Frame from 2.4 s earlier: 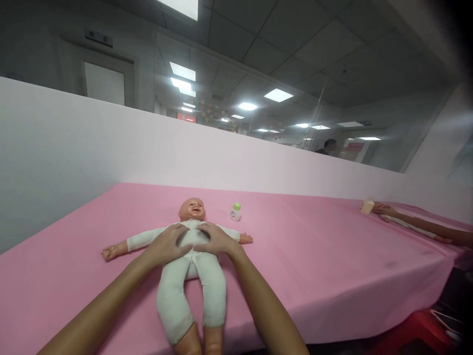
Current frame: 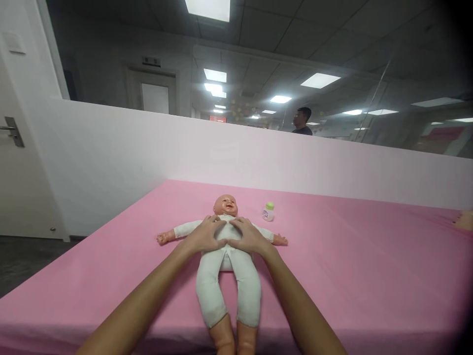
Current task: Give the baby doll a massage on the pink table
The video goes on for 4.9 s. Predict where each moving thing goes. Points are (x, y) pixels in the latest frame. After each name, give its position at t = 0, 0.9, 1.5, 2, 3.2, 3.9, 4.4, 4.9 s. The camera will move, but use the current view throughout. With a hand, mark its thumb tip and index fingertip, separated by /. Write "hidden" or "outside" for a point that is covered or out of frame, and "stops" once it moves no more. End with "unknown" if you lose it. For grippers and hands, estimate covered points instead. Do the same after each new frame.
left hand: (226, 240)/(227, 227) (226, 237)/(226, 226) (228, 239)/(226, 227) (226, 240)/(228, 226) (225, 237)/(226, 230) (224, 234)/(223, 228) (225, 234)/(225, 229) (216, 228)/(215, 232)
right hand: (228, 240)/(228, 225) (228, 239)/(228, 225) (227, 240)/(227, 224) (228, 241)/(227, 224) (229, 237)/(227, 228) (229, 234)/(228, 228) (227, 235)/(228, 229) (239, 227)/(235, 226)

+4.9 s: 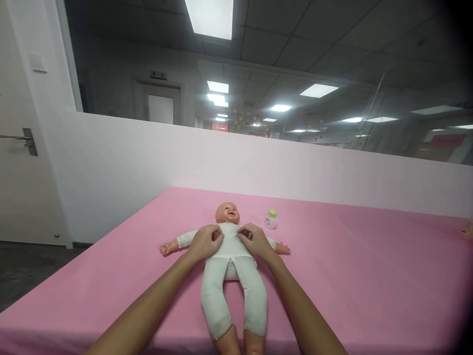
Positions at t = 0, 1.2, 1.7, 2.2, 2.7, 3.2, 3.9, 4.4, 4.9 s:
baby doll in white outfit: (231, 254) (229, 254) (220, 252) (218, 250) (218, 254) (222, 251) stops
left hand: (220, 235)/(218, 240) (215, 228)/(205, 227) unknown
right hand: (242, 234)/(238, 234) (256, 233)/(257, 240) (252, 224)/(253, 232) (253, 220)/(259, 217) (250, 222)/(251, 218) (258, 217)/(260, 213) (254, 223)/(255, 223) (253, 225)/(252, 226) (248, 229)/(246, 223)

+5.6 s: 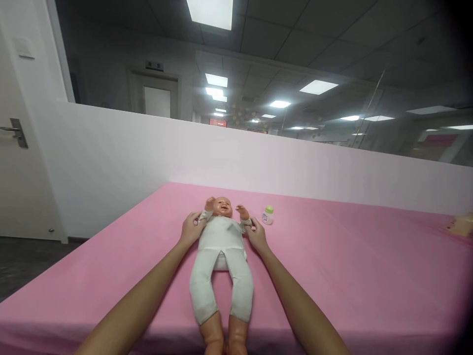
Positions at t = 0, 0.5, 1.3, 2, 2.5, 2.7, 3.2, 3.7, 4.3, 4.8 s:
left hand: (206, 218)/(208, 213) (204, 221)/(209, 214) (202, 221)/(206, 210) (203, 217)/(205, 215) (205, 221)/(209, 216) (202, 215)/(202, 219) (206, 219)/(209, 213) (205, 218)/(207, 216) (201, 215)/(201, 221) (207, 215)/(205, 212)

